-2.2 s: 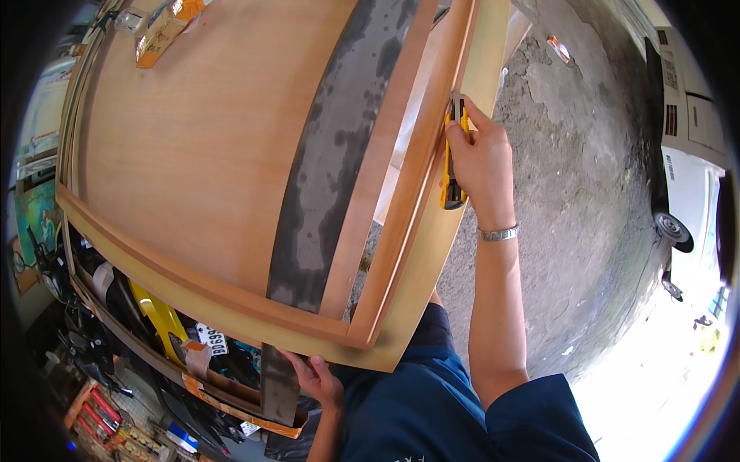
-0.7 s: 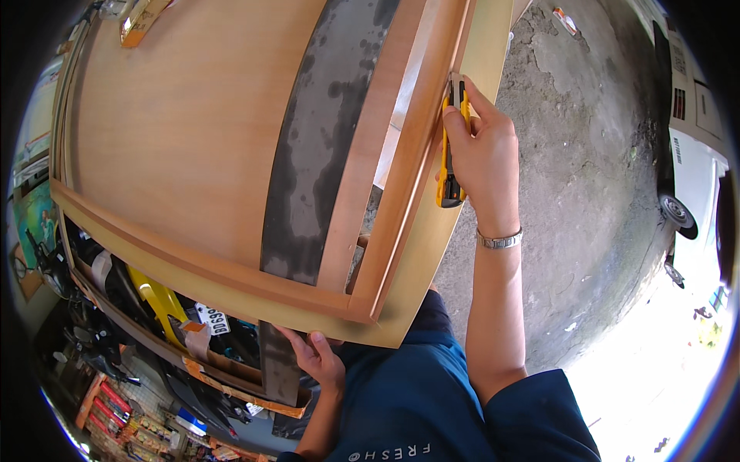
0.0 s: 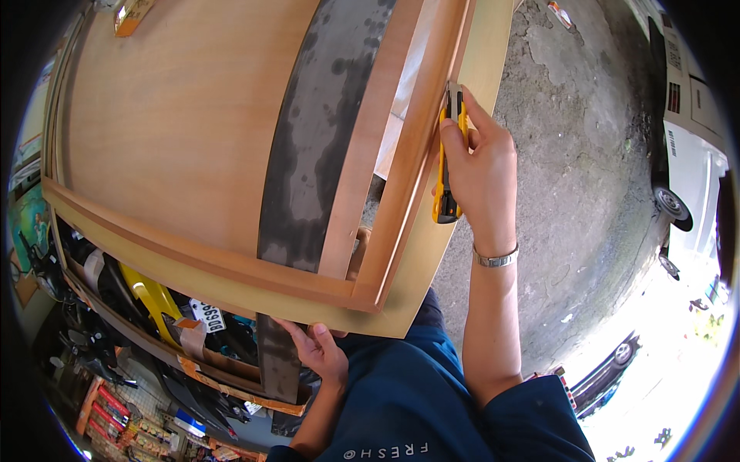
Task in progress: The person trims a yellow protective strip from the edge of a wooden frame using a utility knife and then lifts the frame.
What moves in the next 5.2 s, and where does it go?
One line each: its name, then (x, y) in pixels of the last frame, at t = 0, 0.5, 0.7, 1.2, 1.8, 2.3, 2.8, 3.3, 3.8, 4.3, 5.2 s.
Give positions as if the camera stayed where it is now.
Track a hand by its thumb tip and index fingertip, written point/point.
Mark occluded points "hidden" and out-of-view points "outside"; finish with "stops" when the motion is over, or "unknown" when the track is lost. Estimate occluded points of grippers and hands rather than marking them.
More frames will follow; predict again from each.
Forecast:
yellow and black utility knife: (450, 155) (442, 178) (439, 187) (430, 212) (421, 239) (412, 262) (405, 280) (400, 292) (394, 307) (389, 320) (381, 334)
left hand: (314, 326)/(276, 312) (322, 326)/(277, 312) (323, 325)/(276, 311) (327, 324)/(276, 311) (329, 325)/(278, 307) stops
right hand: (452, 124)/(465, 99) (443, 151)/(459, 122) (440, 161)/(456, 130) (431, 188)/(449, 153) (421, 218)/(441, 182) (413, 242)/(432, 204) (406, 265)/(425, 225) (402, 279)/(419, 240) (394, 296)/(414, 258) (390, 311)/(407, 276) (382, 329)/(399, 293)

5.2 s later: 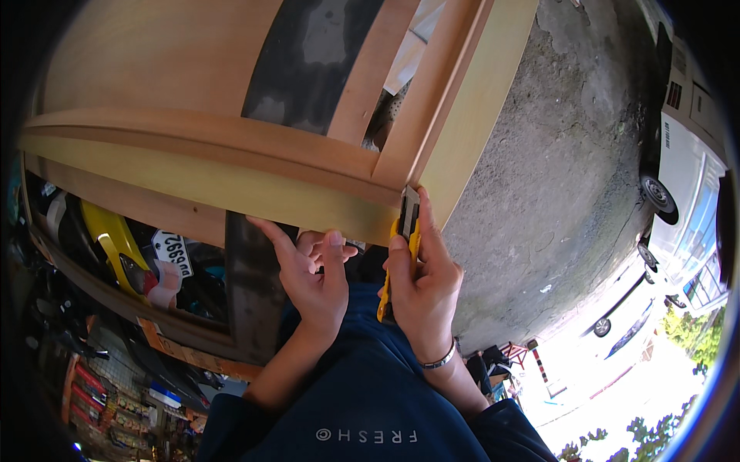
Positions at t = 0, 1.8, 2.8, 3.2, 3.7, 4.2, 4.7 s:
yellow and black utility knife: (401, 248) (550, 227) (595, 207) (631, 146) (649, 67) (644, 15) hidden
left hand: (334, 233)/(257, 214) (411, 113)/(433, 55) (422, 75)/(425, 25) outside unknown
right hand: (402, 241)/(427, 193) (557, 214)/(569, 188) (601, 192)/(608, 172) (634, 132)/(637, 116) (649, 57)/(648, 47) unknown

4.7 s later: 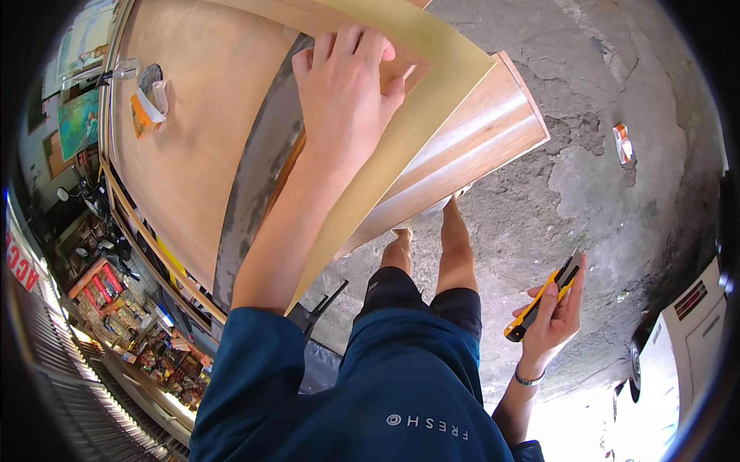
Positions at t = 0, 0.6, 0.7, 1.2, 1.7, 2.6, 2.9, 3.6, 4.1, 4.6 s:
yellow and black utility knife: (543, 299) (559, 267) (560, 261) (525, 123) (403, 22) (578, 146) (671, 132) hidden hidden hidden
left hand: (393, 78)/(385, 55) (404, 57)/(395, 33) (394, 56)/(385, 32) (403, 76)/(412, 66) (391, 223)/(392, 214) (363, 210)/(391, 192) (389, 187)/(421, 185) (666, 70)/(665, 92) outside outside
right hand: (553, 286)/(580, 258) (565, 259)/(588, 228) (565, 255)/(587, 224) (527, 125)/(527, 74) (420, 47)/(420, 22) (559, 141)/(571, 150) (572, 293)/(577, 297) unknown

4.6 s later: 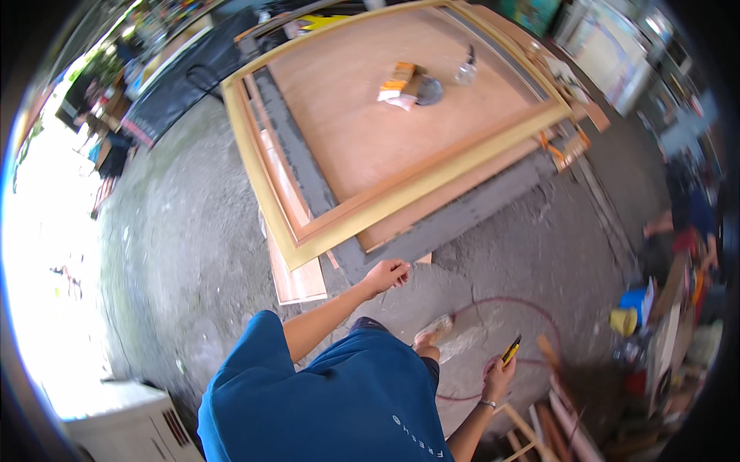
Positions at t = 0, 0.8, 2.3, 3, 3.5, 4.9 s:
yellow and black utility knife: (509, 353) (476, 117) (449, 113) stops
left hand: (410, 266)/(406, 280) (437, 201)/(446, 207) (304, 417)/(310, 412) (212, 393)/(220, 392) (211, 404)/(218, 404) (172, 183)/(175, 188)
right hand: (499, 359)/(503, 355) (485, 127)/(473, 109) (315, 308)/(306, 310) (218, 291)/(218, 288) (156, 314)/(157, 314) (208, 195)/(213, 191)

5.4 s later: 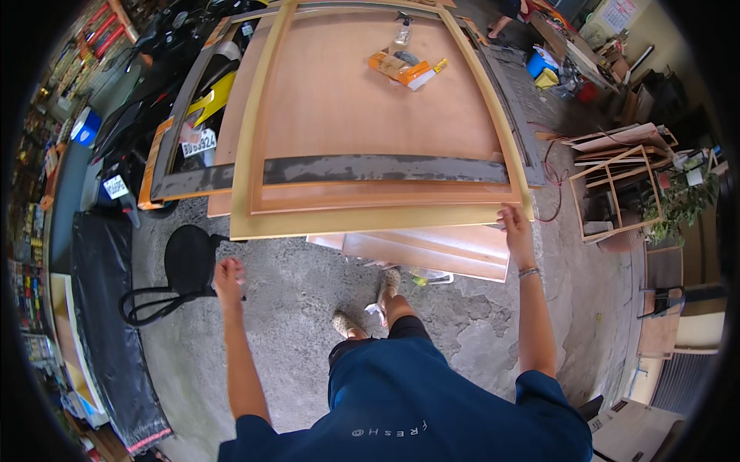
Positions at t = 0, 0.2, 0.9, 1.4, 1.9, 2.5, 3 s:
large wooden frame with yellow border: (384, 217) (384, 217) (393, 255) (398, 260) (403, 260) (393, 313) (406, 379)
left hand: (230, 260)/(235, 261) (217, 183)/(219, 184) (231, 124)/(228, 128) (226, 117)/(227, 122) (214, 123)/(216, 127) (158, 162)/(167, 157) (104, 244)/(115, 222)
right hand: (504, 209)/(501, 205) (527, 173)/(522, 175) (514, 131)/(511, 137) (517, 126)/(514, 131) (534, 132)/(528, 135) (588, 192)/(583, 188) (621, 285)/(614, 276)

